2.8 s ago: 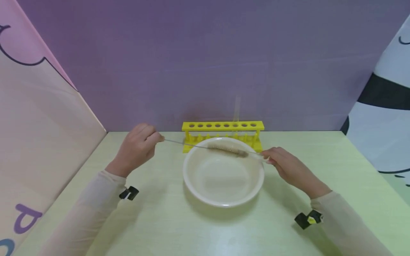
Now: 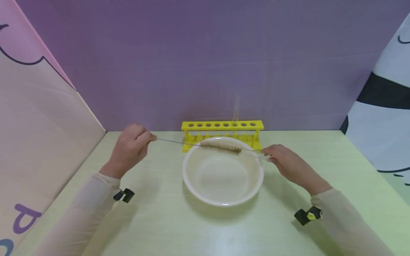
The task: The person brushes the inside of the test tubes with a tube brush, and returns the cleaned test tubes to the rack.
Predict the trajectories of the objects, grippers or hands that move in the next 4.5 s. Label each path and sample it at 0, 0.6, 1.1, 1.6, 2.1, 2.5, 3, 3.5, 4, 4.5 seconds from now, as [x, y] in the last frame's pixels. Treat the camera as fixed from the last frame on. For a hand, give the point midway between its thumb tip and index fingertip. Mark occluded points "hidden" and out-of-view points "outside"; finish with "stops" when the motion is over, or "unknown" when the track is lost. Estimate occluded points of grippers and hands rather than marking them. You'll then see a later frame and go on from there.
wire tube brush with tan bristles: [199, 145] [200, 148] [206, 150] [206, 151] [206, 151] [210, 152] [215, 150] [219, 152] [224, 155] [226, 157]
left hand: [151, 137] [154, 138] [162, 144] [165, 148] [166, 150] [170, 153] [176, 151] [180, 152] [183, 155] [185, 158]
right hand: [266, 157] [265, 158] [263, 157] [260, 159] [257, 159] [257, 158] [258, 155] [257, 156] [254, 158] [252, 160]

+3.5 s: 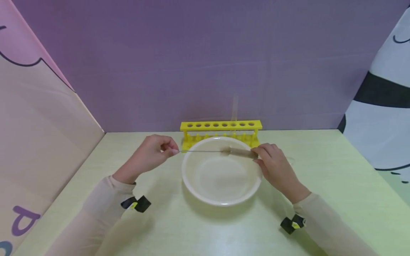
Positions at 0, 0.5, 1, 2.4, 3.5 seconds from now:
wire tube brush with tan bristles: [218, 151] [222, 155] [224, 156] [239, 161] [244, 162]
clear glass test tube: [261, 156] [260, 157] [258, 158] [252, 161] [249, 161]
left hand: [178, 152] [182, 155] [184, 158] [199, 160] [204, 161]
right hand: [255, 155] [252, 157] [251, 159] [241, 160] [239, 159]

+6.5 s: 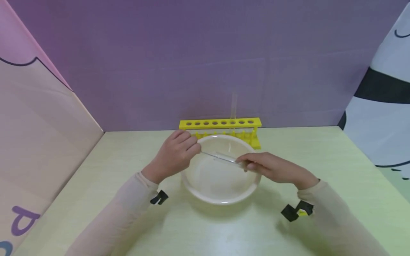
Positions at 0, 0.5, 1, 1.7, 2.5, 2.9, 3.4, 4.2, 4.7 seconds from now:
wire tube brush with tan bristles: [236, 162] [233, 162] [229, 161] [225, 160] [221, 159] [220, 159] [216, 158] [209, 156] [204, 155]
clear glass test tube: [245, 165] [247, 165] [249, 166] [254, 167] [257, 166] [258, 166] [260, 166] stops
left hand: [199, 147] [195, 148] [189, 147] [182, 147] [178, 146] [178, 146] [173, 146] [164, 145] [160, 144]
right hand: [243, 165] [246, 166] [248, 166] [253, 166] [256, 167] [259, 166] [261, 167] [263, 166] [264, 167]

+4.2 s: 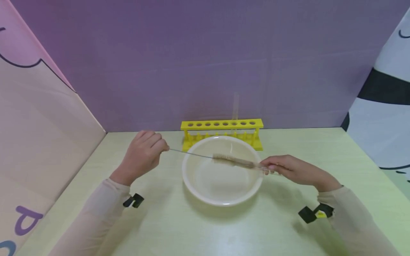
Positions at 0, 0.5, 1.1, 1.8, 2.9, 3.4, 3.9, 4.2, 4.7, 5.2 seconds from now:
wire tube brush with tan bristles: [210, 157] [206, 156] [202, 156] [196, 154] [193, 151] [194, 152] [196, 154] [198, 154] [205, 157] [210, 158]
left hand: [166, 146] [161, 144] [156, 144] [149, 144] [146, 142] [148, 143] [151, 144] [153, 144] [160, 146] [165, 149]

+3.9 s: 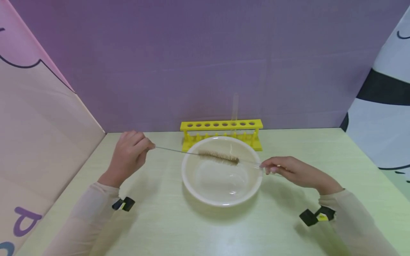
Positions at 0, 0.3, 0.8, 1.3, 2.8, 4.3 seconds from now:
wire tube brush with tan bristles: [196, 154] [198, 155] [204, 158] [209, 159] [214, 153] [226, 156]
clear glass test tube: [265, 167] [264, 168] [262, 170] [262, 168] [258, 159] [256, 161]
left hand: [151, 144] [153, 144] [159, 146] [164, 149] [172, 151] [188, 152]
right hand: [266, 169] [265, 169] [263, 169] [262, 168] [255, 160] [251, 162]

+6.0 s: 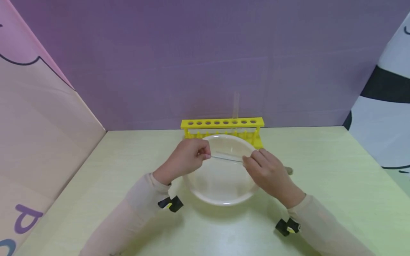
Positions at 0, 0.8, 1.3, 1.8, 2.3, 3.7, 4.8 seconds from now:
wire tube brush with tan bristles: [249, 163] [249, 161] [249, 161] [248, 161] [245, 164] [241, 166] [236, 163]
left hand: [209, 157] [209, 155] [209, 155] [208, 155] [204, 153] [203, 150] [197, 149]
right hand: [245, 160] [246, 158] [247, 159] [248, 160] [246, 163] [247, 166] [254, 166]

